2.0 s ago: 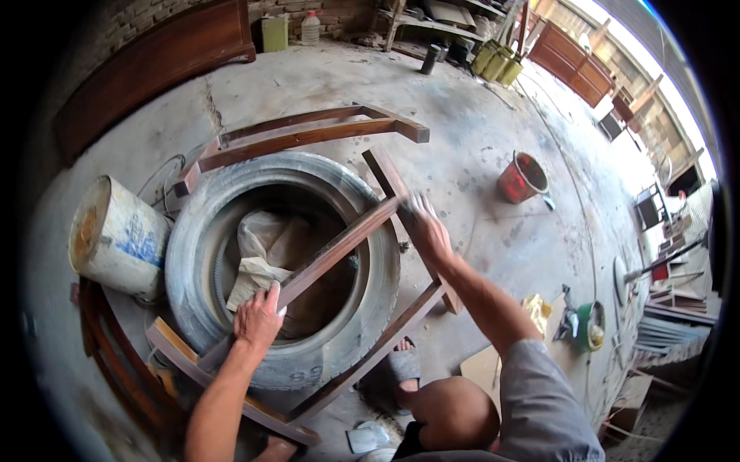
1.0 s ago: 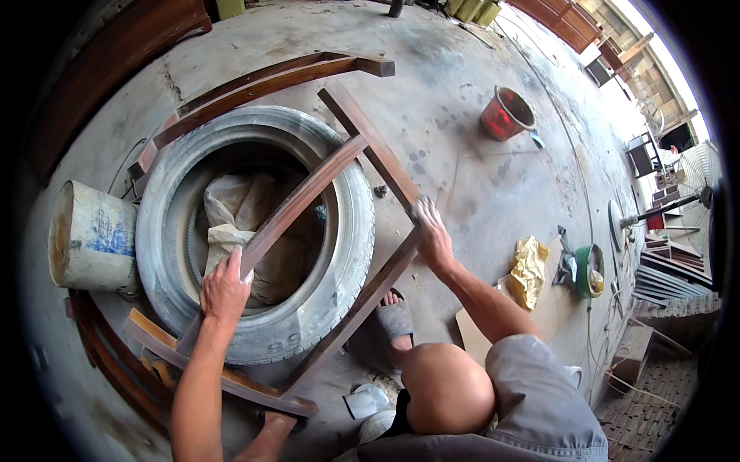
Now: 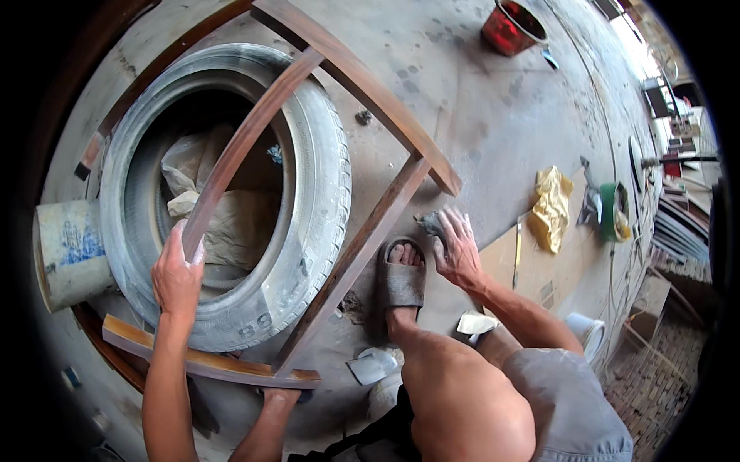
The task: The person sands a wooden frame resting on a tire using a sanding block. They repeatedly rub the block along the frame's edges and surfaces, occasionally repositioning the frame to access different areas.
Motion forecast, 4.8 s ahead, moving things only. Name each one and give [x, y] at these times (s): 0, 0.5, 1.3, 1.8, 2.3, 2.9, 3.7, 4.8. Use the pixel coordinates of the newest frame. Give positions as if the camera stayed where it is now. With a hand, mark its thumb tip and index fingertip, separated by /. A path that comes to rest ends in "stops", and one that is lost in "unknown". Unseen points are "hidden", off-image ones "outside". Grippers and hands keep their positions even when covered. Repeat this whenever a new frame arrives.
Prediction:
brown wooden chair frame with two crossbars: [231, 159] [229, 147] [227, 155] [231, 156] [228, 174] [224, 180] [229, 166] [213, 140]
left hand: [196, 243]/[182, 219] [193, 243]/[180, 221] [194, 245]/[181, 223] [197, 243]/[183, 221] [199, 242]/[183, 219] [201, 242]/[185, 217] [200, 234]/[185, 213] [175, 261]/[163, 228]
right hand: [442, 237]/[445, 206] [331, 107]/[365, 73] [373, 141]/[395, 109] [435, 196]/[454, 180] [449, 257]/[453, 252] [424, 283]/[431, 282] [429, 298]/[432, 296] [508, 359]/[512, 347]

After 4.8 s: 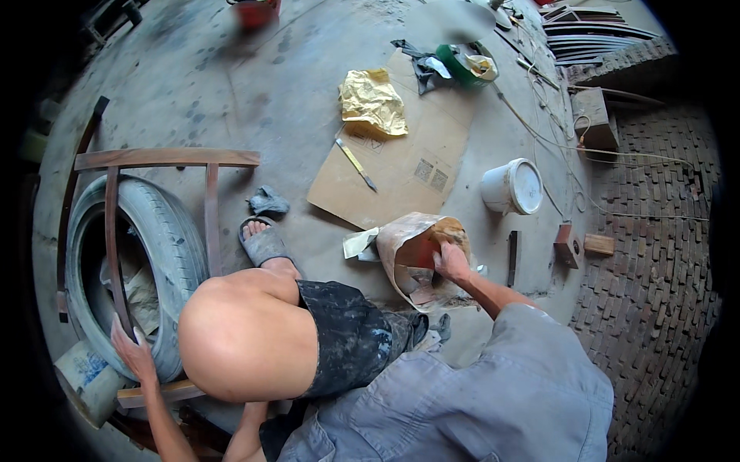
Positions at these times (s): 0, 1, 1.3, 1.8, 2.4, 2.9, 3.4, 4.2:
brown wooden chair frame with two crossbars: [112, 248] [109, 252] [111, 250] [112, 256] [111, 260] [114, 287] stops
folded pale sandpaper sheet: hidden hidden hidden hidden [442, 250] [267, 145] [192, 242] [196, 257]
left hand: [132, 331]/[114, 315] [169, 352]/[145, 337] [174, 347]/[152, 331] [185, 348]/[168, 331] [184, 344]/[166, 326] [162, 250]/[162, 234] [200, 258]/[201, 250] [197, 282]/[200, 279]
right hand: [436, 253]/[435, 241] [418, 248]/[422, 241] [423, 254]/[429, 246] [429, 245]/[434, 242] [442, 253]/[445, 253] [290, 182]/[292, 184] [203, 251]/[203, 228] [182, 252]/[182, 263]

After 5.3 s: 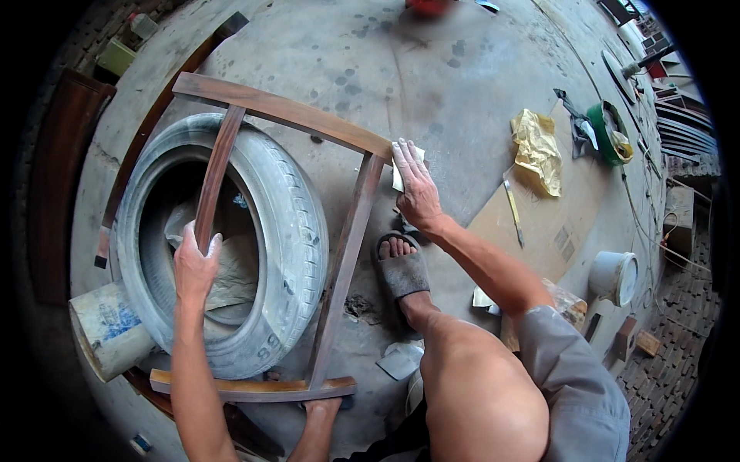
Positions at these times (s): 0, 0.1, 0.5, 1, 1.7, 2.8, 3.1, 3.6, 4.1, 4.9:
brown wooden chair frame with two crossbars: [208, 208] [209, 208] [212, 212] [208, 219] [214, 216] [217, 222] [217, 221] [220, 222] [217, 214] [210, 222]
folded pale sandpaper sheet: [405, 170] [403, 174] [386, 163] [368, 165] [336, 146] [330, 146] [308, 133] [368, 156] [397, 163] [374, 161]
right hand: [407, 185]/[397, 146] [409, 189]/[402, 150] [392, 182]/[391, 141] [378, 186]/[377, 148] [350, 169]/[342, 128] [327, 153]/[320, 115] [315, 141]/[305, 104] [362, 162]/[357, 125] [398, 182]/[399, 154] [382, 182]/[380, 146]

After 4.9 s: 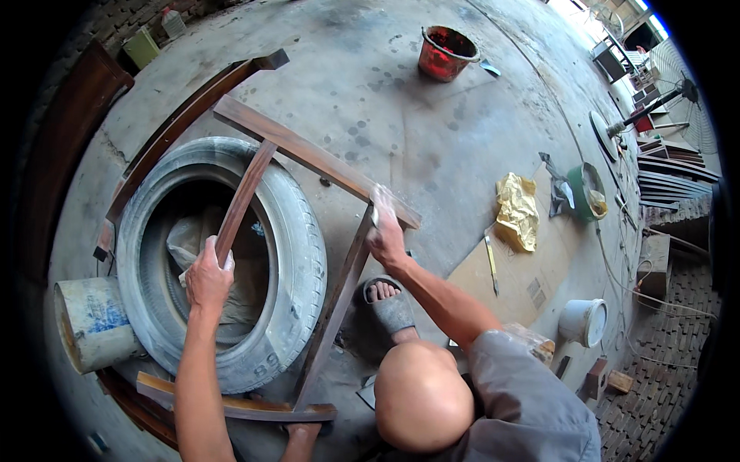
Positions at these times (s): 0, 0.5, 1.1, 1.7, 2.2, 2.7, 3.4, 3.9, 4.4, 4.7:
brown wooden chair frame with two crossbars: [225, 239] [234, 239] [232, 244] [233, 245] [236, 249] [239, 252] [241, 251] [241, 253] [243, 255] [241, 262]
folded pale sandpaper sheet: [378, 209] [421, 233] [421, 240] [394, 218] [366, 197] [332, 170] [337, 175] [286, 139] [280, 142] [258, 129]
left hand: [231, 254]/[218, 236] [235, 252]/[220, 235] [234, 253]/[219, 237] [237, 255]/[222, 238] [246, 252]/[229, 236] [250, 255]/[232, 236] stops
right hand: [382, 228]/[386, 197] [413, 242]/[416, 217] [410, 247]/[413, 217] [390, 227]/[384, 195] [371, 199]/[361, 170] [337, 176]/[322, 146] [339, 177]/[318, 147] [294, 151]/[280, 120] [285, 145]/[261, 115] [266, 140]/[253, 107]

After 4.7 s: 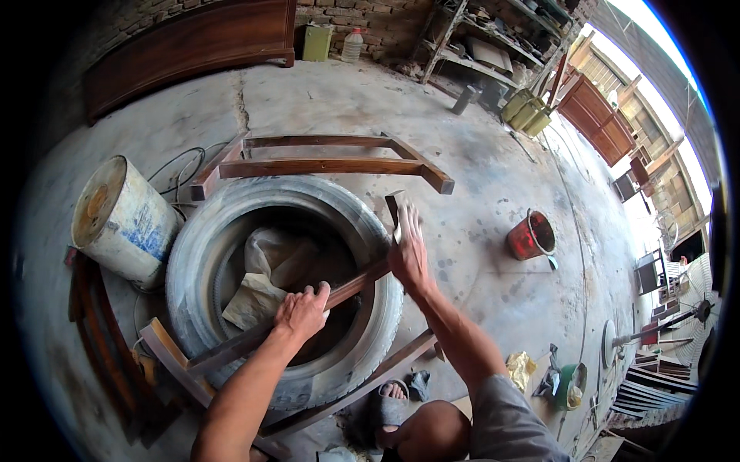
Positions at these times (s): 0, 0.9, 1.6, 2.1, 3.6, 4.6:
brown wooden chair frame with two crossbars: [312, 306] [313, 305] [319, 302] [313, 305] [323, 292] [331, 288]
folded pale sandpaper sheet: [399, 225] [406, 239] [433, 289] [415, 250] [463, 316] [463, 301]
left hand: [326, 311]/[322, 286] [328, 309]/[324, 285] [333, 309]/[330, 283] [328, 310]/[323, 285] [314, 303]/[314, 277] [314, 297]/[316, 277]
right hand: [399, 238]/[407, 207] [406, 247]/[416, 216] [430, 292]/[435, 266] [415, 267]/[420, 236] [455, 310]/[469, 300] [442, 301]/[466, 287]

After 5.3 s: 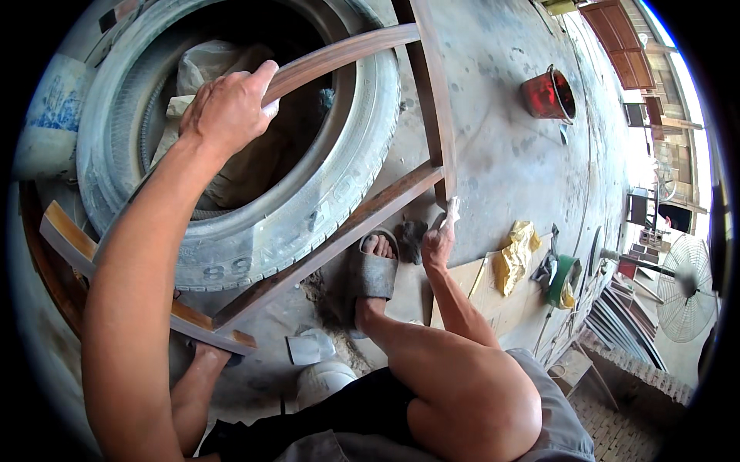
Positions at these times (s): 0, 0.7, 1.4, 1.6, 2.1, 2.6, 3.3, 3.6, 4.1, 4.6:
brown wooden chair frame with two crossbars: [249, 95] [260, 94] [250, 102] [256, 103] [252, 105] [248, 110] [188, 145] [220, 124] [188, 148] [188, 97]
folded pale sandpaper sheet: [449, 215] [438, 159] [423, 109] [432, 151] [422, 87] [407, 27] [521, 212] [627, 200] [459, 322] [473, 329]
left hand: [267, 99]/[267, 68] [273, 103]/[272, 73] [271, 109]/[264, 81] [271, 111]/[268, 81] [271, 115]/[268, 80] [272, 119]/[268, 84] [128, 138]/[108, 105] [90, 205]/[95, 210] [70, 237]/[78, 213] [24, 177]/[48, 162]
right hand: [439, 223]/[454, 198] [431, 172]/[448, 144] [424, 116]/[437, 82] [431, 154]/[444, 116] [421, 104]/[432, 63] [404, 35]/outside [526, 217]/[529, 196] [639, 227]/[624, 194] [471, 332]/[470, 302] [487, 344]/[487, 316]

